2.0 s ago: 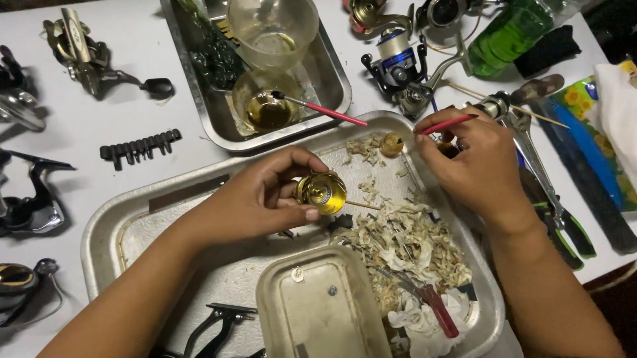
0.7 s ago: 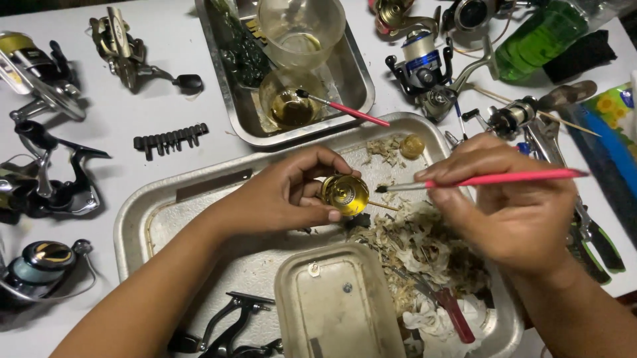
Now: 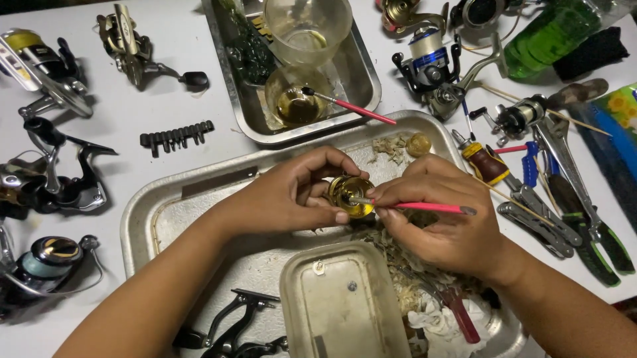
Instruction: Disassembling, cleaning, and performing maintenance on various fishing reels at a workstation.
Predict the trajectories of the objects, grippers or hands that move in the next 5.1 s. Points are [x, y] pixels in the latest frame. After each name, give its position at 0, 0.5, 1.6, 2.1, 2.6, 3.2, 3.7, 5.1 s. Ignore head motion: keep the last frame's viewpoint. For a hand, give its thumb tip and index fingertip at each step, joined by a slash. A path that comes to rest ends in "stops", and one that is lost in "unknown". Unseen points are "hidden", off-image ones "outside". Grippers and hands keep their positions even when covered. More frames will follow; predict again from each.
gold reel spool: [351, 195] [352, 196] [352, 195] [343, 184] [341, 184] [344, 185] [343, 191] [342, 190]
red-handled paintbrush: [413, 206] [413, 209] [519, 188] [487, 179] [435, 171] [432, 161] [432, 161] hidden
left hand: [346, 219]/[358, 178] [345, 220]/[361, 178] [345, 218]/[360, 177] [332, 208]/[344, 165] [334, 208]/[344, 165] [332, 208]/[348, 150] [329, 203]/[340, 118] [329, 207]/[340, 115]
right hand: [376, 208]/[376, 201] [378, 213]/[380, 203] [468, 184]/[475, 179] [470, 179]/[475, 173] [445, 173]/[438, 171] [436, 202]/[431, 179] [365, 227]/[356, 146] [344, 219]/[337, 162]

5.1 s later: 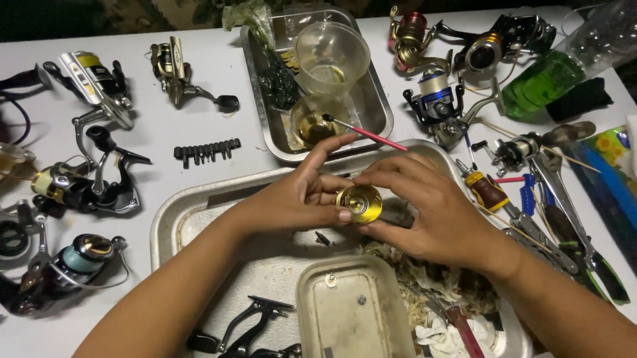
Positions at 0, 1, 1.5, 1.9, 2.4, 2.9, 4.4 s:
gold reel spool: [359, 204] [366, 206] [369, 221] [368, 226] [369, 225] [367, 225] [368, 202]
left hand: [349, 217]/[360, 139] [344, 222]/[367, 154] [330, 163]/[344, 161] [285, 137]/[290, 176] [288, 139]/[283, 180] [291, 140]/[285, 178] [347, 216]/[365, 184]
right hand: [359, 231]/[356, 179] [366, 230]/[369, 181] [365, 244]/[372, 201] [367, 250]/[373, 209] [364, 251]/[374, 209] [368, 250]/[371, 208] [378, 225]/[380, 184]

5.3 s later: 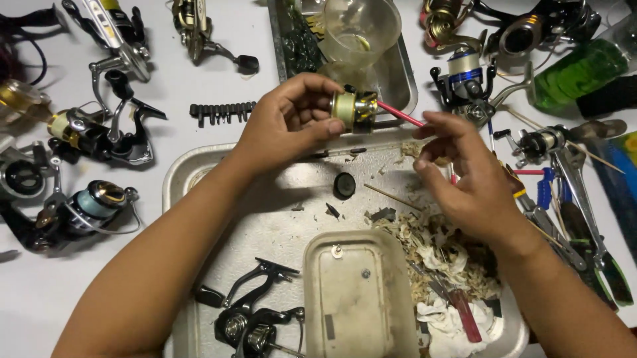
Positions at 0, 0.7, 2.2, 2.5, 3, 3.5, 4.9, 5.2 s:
gold reel spool: [354, 109] [323, 86] [244, 199] [234, 195] stops
black spinning reel body: [254, 318] [254, 318] [254, 318] [254, 318] [265, 323] [264, 320] [315, 152] [324, 161]
left hand: [342, 129]/[339, 98] [310, 89]/[314, 76] [252, 215]/[237, 197] [233, 229]/[227, 188] outside/[263, 314] outside/[262, 320] [359, 198]/[345, 127] [362, 209]/[347, 137]
right hand: [418, 167]/[421, 117] [350, 189]/[329, 173] [472, 225]/[465, 195] [475, 222]/[470, 191] [477, 217]/[481, 178] [476, 226]/[483, 182] [497, 252]/[488, 240] [451, 322]/[450, 283]

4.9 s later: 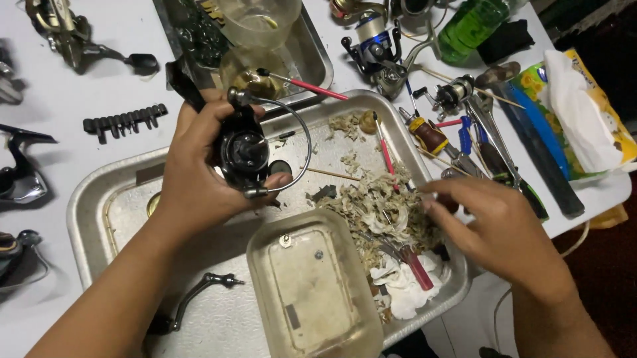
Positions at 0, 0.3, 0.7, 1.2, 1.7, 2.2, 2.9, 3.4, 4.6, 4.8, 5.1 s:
black spinning reel body: [242, 146] [252, 155] [244, 151] [258, 163] [273, 174] [281, 180] [236, 143] [213, 130] [275, 170] [278, 172] [281, 184]
short dark-red screwdriver: [413, 265] [412, 261] [458, 245] [527, 200] [445, 197] [409, 197] [456, 229] [408, 258] [419, 252] stops
long red-handled screwdriver: hidden hidden hidden hidden hidden hidden hidden hidden [496, 223] [500, 201] [401, 198]
left hand: [287, 183]/[259, 113] [294, 193]/[264, 123] [287, 187]/[254, 119] [290, 200]/[267, 128] [300, 205]/[284, 138] [302, 209]/[293, 144] [271, 179]/[245, 105] [184, 139]/[235, 107] [294, 212]/[284, 130] [297, 212]/[287, 136] [305, 218]/[293, 144]
right hand: [430, 204]/[422, 195] [407, 279]/[400, 244] [483, 247]/[460, 229] [534, 211]/[522, 186] [449, 208]/[440, 180] [414, 207]/[407, 183] [462, 237]/[459, 220] [398, 258]/[399, 243] [514, 234]/[495, 217] [518, 219]/[489, 192] [433, 227]/[404, 197]

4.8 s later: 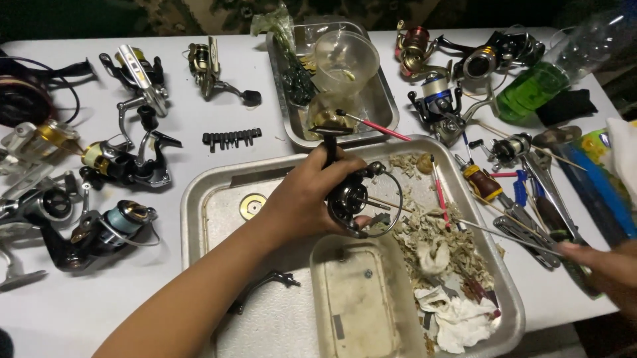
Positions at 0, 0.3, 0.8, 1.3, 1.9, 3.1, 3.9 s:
black spinning reel body: [347, 194] [349, 204] [352, 206] [352, 207] [361, 208] [336, 185] [326, 170]
long red-handled screwdriver: [557, 253] [460, 228] [449, 229] [447, 231] [443, 236] [464, 199] [435, 116]
left hand: [359, 231]/[363, 165] [367, 236]/[367, 171] [371, 234]/[370, 175] [372, 226]/[367, 177] [367, 204]/[370, 189] [342, 195]/[341, 148] [346, 208]/[333, 139]
right hand: [577, 273]/[546, 241] [489, 258]/[462, 227] [472, 252]/[450, 231] [470, 255]/[443, 225] [468, 260]/[438, 228] [470, 204]/[451, 192] [440, 87]/[436, 57]

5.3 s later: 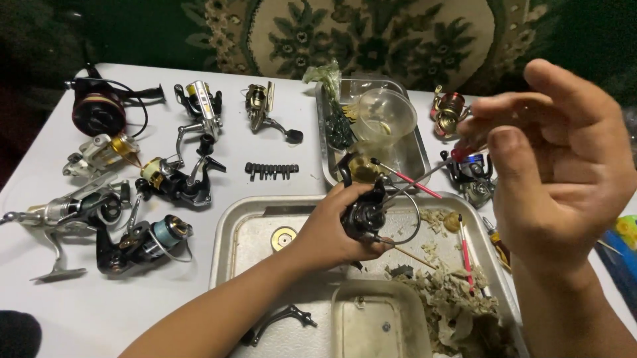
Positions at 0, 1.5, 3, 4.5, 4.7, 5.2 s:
black spinning reel body: [364, 214] [367, 222] [359, 213] [384, 277] stops
long red-handled screwdriver: [456, 156] [457, 159] [560, 224] [520, 285] [526, 287] [528, 289]
left hand: [390, 254]/[374, 190] [387, 261]/[387, 209] [387, 248]/[374, 195] [378, 324]/[411, 265] stops
right hand: [501, 127]/[527, 81] [474, 142]/[495, 98] [632, 218]/[602, 195] [556, 276]/[581, 247] [561, 278]/[584, 251] [564, 280]/[587, 253]

